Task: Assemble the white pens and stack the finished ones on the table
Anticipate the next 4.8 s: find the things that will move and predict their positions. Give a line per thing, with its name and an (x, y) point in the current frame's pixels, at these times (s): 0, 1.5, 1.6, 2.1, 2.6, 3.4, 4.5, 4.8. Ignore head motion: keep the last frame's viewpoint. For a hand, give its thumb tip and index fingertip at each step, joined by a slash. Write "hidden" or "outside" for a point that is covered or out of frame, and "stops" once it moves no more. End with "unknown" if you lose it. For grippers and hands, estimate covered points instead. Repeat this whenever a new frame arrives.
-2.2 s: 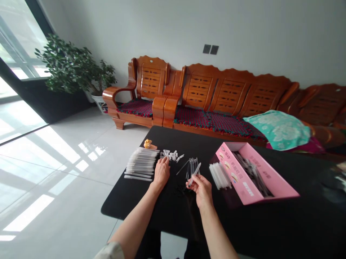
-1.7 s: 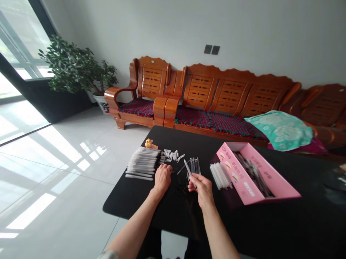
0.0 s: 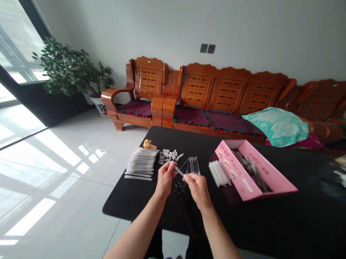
white pen: (181, 173) (142, 161) hidden hidden hidden hidden hidden hidden
white pen: hidden hidden hidden hidden (201, 173) (214, 167) (206, 172) (202, 172)
thin pen refill: (184, 164) (184, 164) (184, 164) (184, 164) (182, 165) (192, 174) hidden hidden
left hand: (174, 163)/(177, 166) (132, 160)/(130, 158) (133, 159)/(131, 157) (162, 165)/(163, 163) (177, 171)/(176, 172) (183, 179)/(183, 180) (173, 171)/(174, 170) (179, 183)/(182, 183)
right hand: (185, 175)/(183, 182) (216, 178)/(215, 178) (217, 179)/(216, 179) (210, 178)/(211, 180) (199, 178)/(199, 182) (211, 167)/(210, 170) (207, 169)/(206, 171) (202, 170)/(202, 172)

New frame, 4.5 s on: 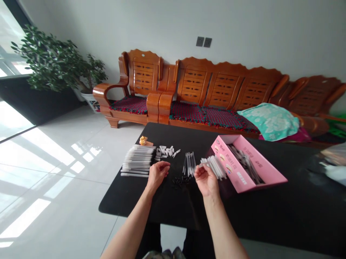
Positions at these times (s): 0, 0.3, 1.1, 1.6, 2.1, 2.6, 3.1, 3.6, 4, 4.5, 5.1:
white pen: (202, 166) (199, 167) (196, 169) stops
left hand: (170, 167)/(171, 166) (176, 178)/(179, 178) (177, 168)/(177, 167) (179, 169)/(178, 169) (180, 169)/(179, 170) (179, 166)/(179, 169) (180, 168)/(179, 169) (180, 168)/(179, 168) (180, 169)/(179, 170) (180, 169)/(179, 173) (179, 169)/(178, 175)
right hand: (203, 164)/(203, 165) (199, 165)/(198, 167) (189, 170)/(190, 168) (186, 169)/(188, 169) (186, 169)/(187, 169) stops

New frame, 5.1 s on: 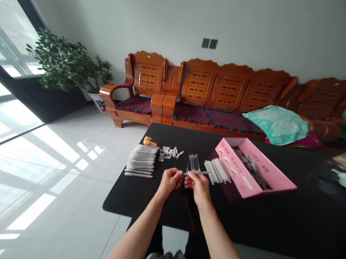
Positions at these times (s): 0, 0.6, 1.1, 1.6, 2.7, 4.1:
white pen: (198, 173) (201, 172) (200, 173) (197, 174) (179, 173) (181, 174)
white pen cap: hidden hidden hidden hidden (167, 164) (176, 166)
left hand: (183, 171)/(181, 177) (178, 169)/(176, 165) (170, 170)/(169, 162) (167, 170)/(170, 167) (167, 160)/(168, 161) (176, 162)/(178, 161)
right hand: (189, 171)/(190, 174) (192, 171)/(192, 174) (192, 172)/(192, 176) (190, 175)/(191, 177) (184, 178)/(180, 182) (183, 175)/(180, 181)

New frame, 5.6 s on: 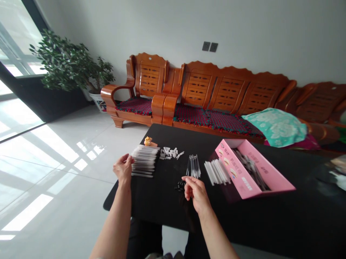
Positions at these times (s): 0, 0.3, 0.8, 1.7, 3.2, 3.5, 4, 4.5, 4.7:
white pen: hidden hidden hidden (207, 172) (212, 168) (199, 171) (203, 173) stops
thin pen refill: hidden hidden hidden (187, 166) (191, 175) (188, 177) hidden hidden hidden
left hand: (131, 156)/(129, 155) (131, 157)/(129, 155) (131, 156)/(128, 153) (187, 174)/(185, 172) (182, 181)/(181, 182) (188, 178)/(185, 177) (175, 172)/(176, 172) (180, 181)/(181, 181) (182, 175)/(179, 176)
right hand: (187, 177)/(183, 179) (191, 177)/(188, 178) (212, 180)/(211, 179) (208, 180)/(208, 183) (209, 167)/(209, 170) (197, 171)/(196, 173) (206, 171)/(206, 172) (203, 173)/(202, 174) (201, 173)/(200, 173)

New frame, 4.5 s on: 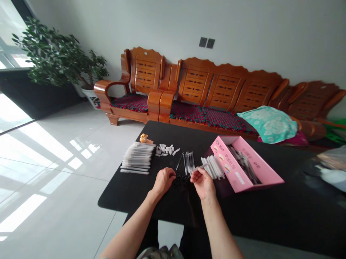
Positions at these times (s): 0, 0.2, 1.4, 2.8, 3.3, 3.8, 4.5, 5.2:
white pen: (198, 168) (197, 168) (194, 167) (193, 167) (193, 167) (193, 169) (184, 167) (175, 168)
left hand: (175, 177)/(176, 177) (177, 171)/(175, 171) (183, 174)/(180, 168) (181, 170)/(179, 170) (181, 169)/(179, 177) (169, 161)/(171, 153) (170, 158)/(170, 157) (169, 157)/(169, 156)
right hand: (198, 168)/(197, 170) (196, 169)/(195, 169) (188, 168)/(188, 170) (187, 167)/(187, 170) (187, 168)/(186, 171) (188, 170)/(188, 173) (186, 171)/(182, 175) (178, 174)/(176, 179)

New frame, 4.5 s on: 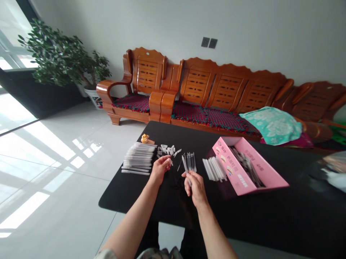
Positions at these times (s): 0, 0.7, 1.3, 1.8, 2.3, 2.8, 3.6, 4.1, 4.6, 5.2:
white pen: (186, 169) (176, 170) (176, 170) (174, 170) (132, 152) (137, 151) hidden hidden hidden hidden
white pen: hidden hidden hidden hidden hidden hidden (199, 170) (203, 170) (214, 165) (201, 169)
thin pen refill: (180, 165) (180, 165) (180, 165) (180, 165) (180, 165) (180, 165) (180, 163) (180, 164) (189, 172) (187, 176)
left hand: (171, 159)/(171, 158) (170, 158)/(170, 157) (171, 157)/(171, 160) (167, 156)/(167, 158) (125, 148)/(124, 149) (126, 152)/(126, 150) (179, 171)/(178, 170) (173, 168)/(172, 170) (177, 175)/(176, 176) (184, 176)/(182, 174)
right hand: (187, 173)/(184, 177) (179, 176)/(178, 181) (179, 174)/(176, 182) (180, 171)/(175, 177) (185, 175)/(181, 178) (207, 172)/(206, 173) (197, 175)/(197, 180) (201, 171)/(201, 174) (209, 165)/(209, 167) (199, 168)/(198, 170)

